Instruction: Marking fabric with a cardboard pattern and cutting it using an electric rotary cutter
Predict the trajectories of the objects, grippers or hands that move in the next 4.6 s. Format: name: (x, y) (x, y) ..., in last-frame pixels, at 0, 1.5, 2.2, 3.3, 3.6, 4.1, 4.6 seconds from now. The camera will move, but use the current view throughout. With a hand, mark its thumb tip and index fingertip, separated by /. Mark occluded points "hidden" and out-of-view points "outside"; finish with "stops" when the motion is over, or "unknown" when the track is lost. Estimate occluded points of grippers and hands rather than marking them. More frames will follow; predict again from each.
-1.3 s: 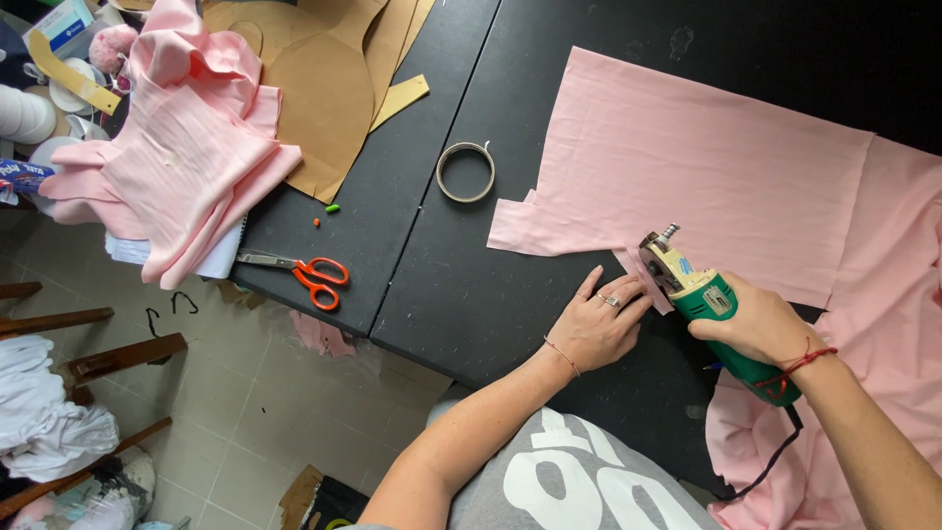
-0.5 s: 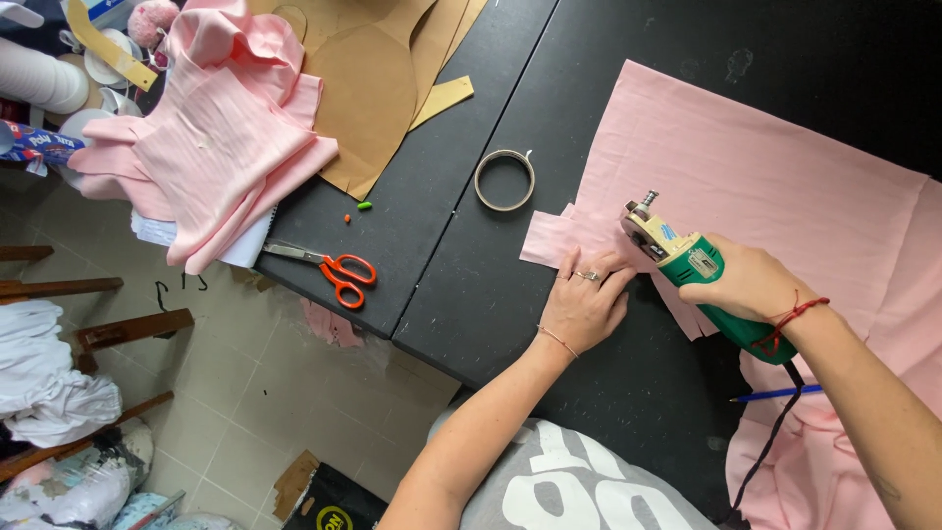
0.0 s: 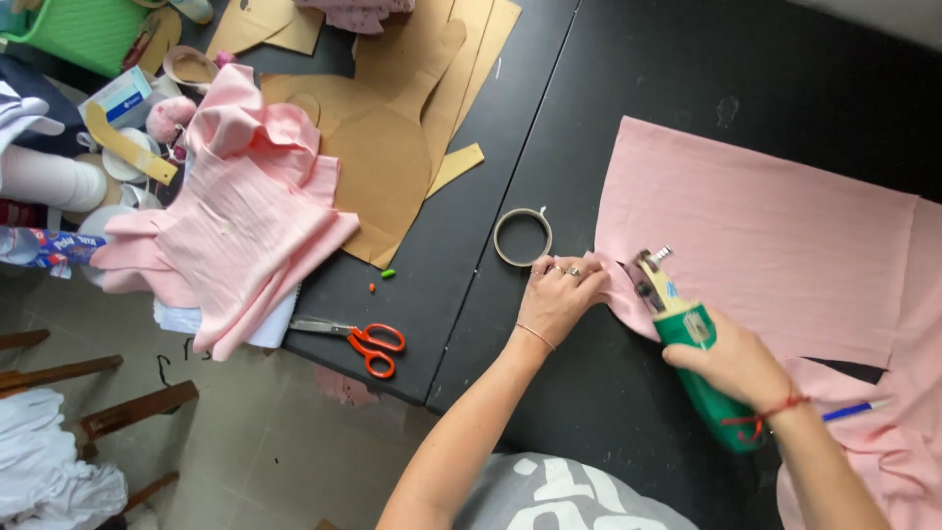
green electric rotary cutter: (695, 350) (663, 184) (647, 346) (802, 519) outside outside outside
pink fabric panel: (765, 247) (765, 247) hidden (719, 287) (691, 343) stops
wide pink fabric strip: (615, 280) (604, 249) (334, 411) hidden hidden hidden hidden
left hand: (614, 283)/(601, 271) (576, 284)/(571, 288) (298, 435)/(300, 429) (629, 387)/(619, 386) (652, 522)/(667, 518) (565, 459)/(589, 449) (562, 447)/(577, 449)
right hand: (668, 350)/(674, 312) (623, 168)/(667, 184) (642, 305)/(631, 308) (777, 514)/(790, 500) outside outside outside/(619, 516)

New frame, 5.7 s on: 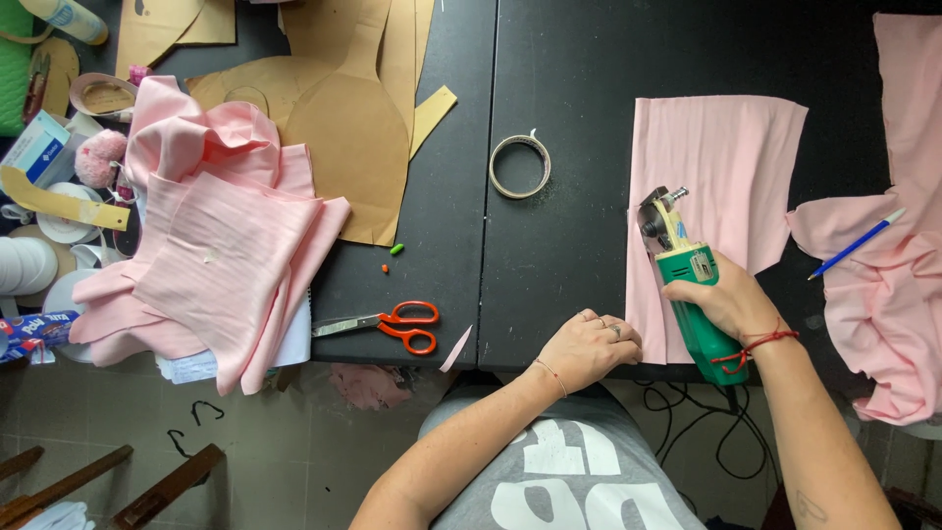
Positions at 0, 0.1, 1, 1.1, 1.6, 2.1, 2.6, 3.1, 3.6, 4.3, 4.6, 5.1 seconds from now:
green electric rotary cutter: (690, 283) (686, 268) (643, 278) (651, 270) (686, 219) (692, 167) (651, 225) (621, 247) (669, 264) (922, 294) (908, 326) (908, 326)
pink fabric panel: (717, 206) (717, 206) (717, 206) (717, 206) (717, 206) (717, 206) (717, 206) (717, 206) (717, 206) (722, 230) (708, 223) (677, 256)
long pink fabric strip: (643, 302) (643, 302) (567, 234) (567, 230) (583, 207) (602, 194) (454, 395) hidden hidden hidden hidden hidden
left hand: (634, 353)/(632, 356) (631, 351)/(628, 355) (549, 271)/(542, 272) (548, 271)/(541, 272) (548, 268)/(538, 272) (552, 270)/(546, 268) (405, 457)/(402, 475) (357, 427)/(361, 420) (548, 329)/(556, 309) (689, 222)/(663, 222) (668, 188)/(660, 205) (585, 317)/(571, 292)
right hand: (666, 290)/(678, 282) (662, 277)/(673, 270) (589, 231)/(629, 252) (588, 224)/(629, 244) (647, 187)/(652, 203) (668, 138)/(678, 161) (619, 245)/(624, 239) (573, 281)/(617, 257) (646, 273)/(695, 255) (903, 283)/outside (785, 219)/(788, 217) (782, 308)/(790, 288)

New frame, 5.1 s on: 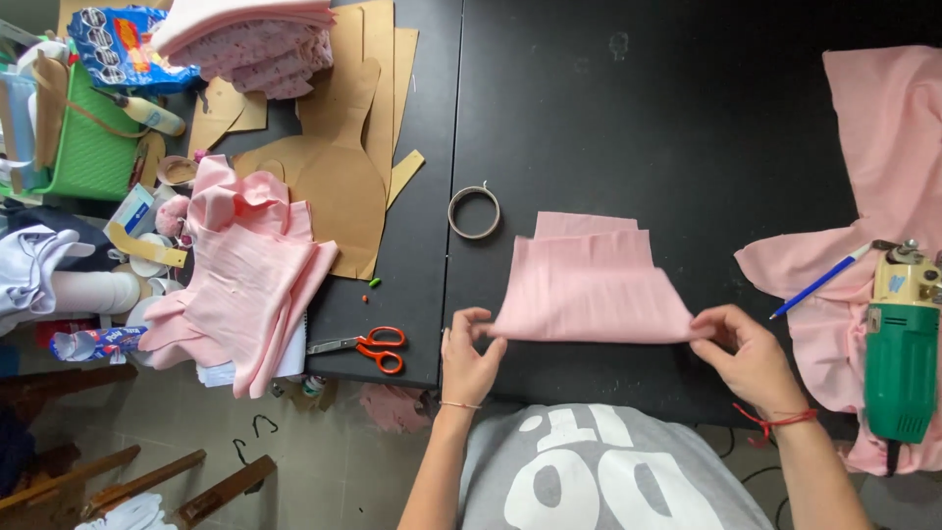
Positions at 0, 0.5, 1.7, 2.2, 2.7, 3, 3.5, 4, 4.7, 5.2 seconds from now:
pink fabric panel: (589, 287) (571, 290) (571, 290) (571, 290) (571, 290) (571, 290) (571, 290) (571, 290) (577, 294) (449, 337)
roll of masking tape: (474, 212) (472, 208) (552, 403) (555, 404) (557, 402) (541, 374) (519, 355) (455, 335) (435, 300) (435, 300)
blue pen with white cap: (820, 280) (802, 285) (614, 338) (608, 336) (612, 336) (628, 394) (575, 408) (586, 424) (609, 314) (587, 354)
left hand: (496, 339)/(485, 316) (501, 215)/(478, 215) (518, 398)/(515, 422) (526, 397)/(527, 424) (529, 398)/(529, 426) (518, 381)/(522, 396) (519, 364)/(520, 353) (476, 329)/(479, 329) (527, 342)/(517, 332) (377, 355)/(380, 352)
right hand: (701, 339)/(706, 319) (791, 279)/(796, 316) (530, 359)/(544, 384) (527, 359)/(546, 390) (533, 352)/(552, 384) (548, 340)/(538, 342) (528, 357)/(526, 359) (541, 354)/(541, 351) (608, 302)/(623, 292) (535, 311)/(527, 302)

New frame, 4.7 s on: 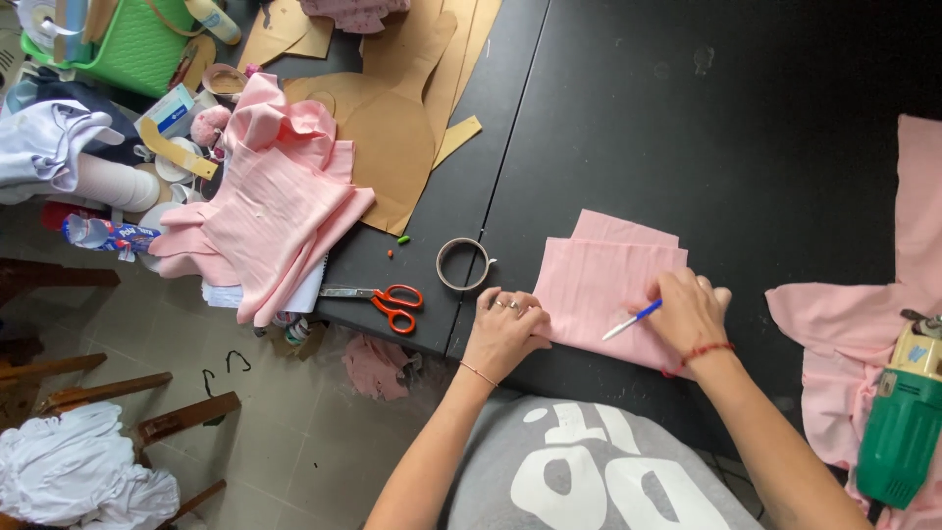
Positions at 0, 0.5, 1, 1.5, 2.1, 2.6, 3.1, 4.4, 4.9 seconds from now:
pink fabric panel: (611, 291) (512, 300) (164, 193) (232, 209) (245, 216) (216, 200) (164, 173) (231, 154) outside
blue pen with white cap: (633, 319) (642, 348) (290, 221) (310, 225) (338, 219) (306, 214) (274, 164) (442, 213) (442, 213)
stack of folded pink fabric pieces: (280, 228) (280, 228) (280, 228) (280, 228) (280, 228) (234, 214) (174, 183) (233, 159) outside
left hand: (549, 328)/(541, 316) (418, 303)/(419, 302) (139, 277)/(134, 271) (209, 274)/(206, 268) (237, 293)/(240, 282) (155, 249)/(159, 246) (7, 208)/(14, 203) (135, 140)/(141, 135) outside
right hand: (636, 308)/(652, 301) (581, 296)/(576, 285) (222, 174)/(217, 181) (278, 186)/(259, 184) (283, 185)/(293, 198) (262, 203)/(265, 198) (195, 123)/(203, 122) (364, 208)/(339, 139) outside

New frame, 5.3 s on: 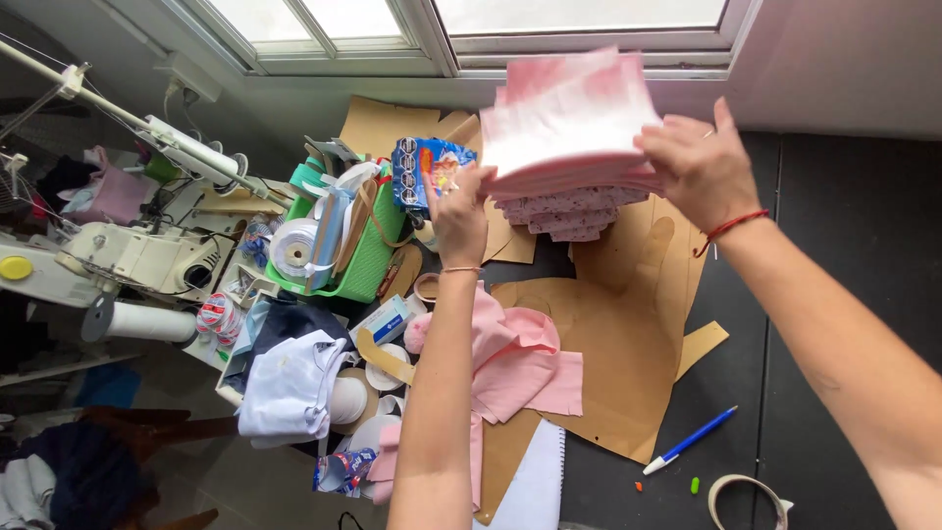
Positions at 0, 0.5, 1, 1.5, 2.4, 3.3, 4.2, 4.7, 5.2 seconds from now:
pink fabric panel: (567, 125) (571, 151) stops
stack of folded pink fabric pieces: (567, 140) (572, 167) stops
left hand: (479, 189)/(485, 165) (588, 437)/(573, 465) outside outside outside outside outside outside outside
right hand: (648, 152)/(634, 141) (793, 389)/(778, 368) outside outside outside outside outside unknown

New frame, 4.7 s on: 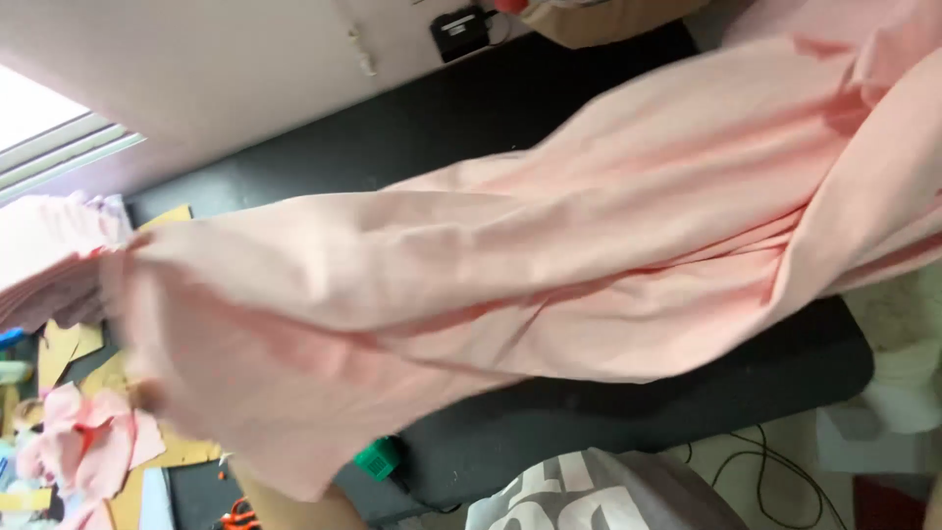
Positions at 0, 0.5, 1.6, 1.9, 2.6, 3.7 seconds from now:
large pink fabric sheet: (515, 265) (586, 256) (568, 270) (566, 281) stops
left hand: (323, 306)/(330, 266) (375, 361)/(350, 340) (365, 402)/(388, 363) (356, 418)/(384, 376) (355, 436)/(376, 388) (363, 432)/(373, 391)

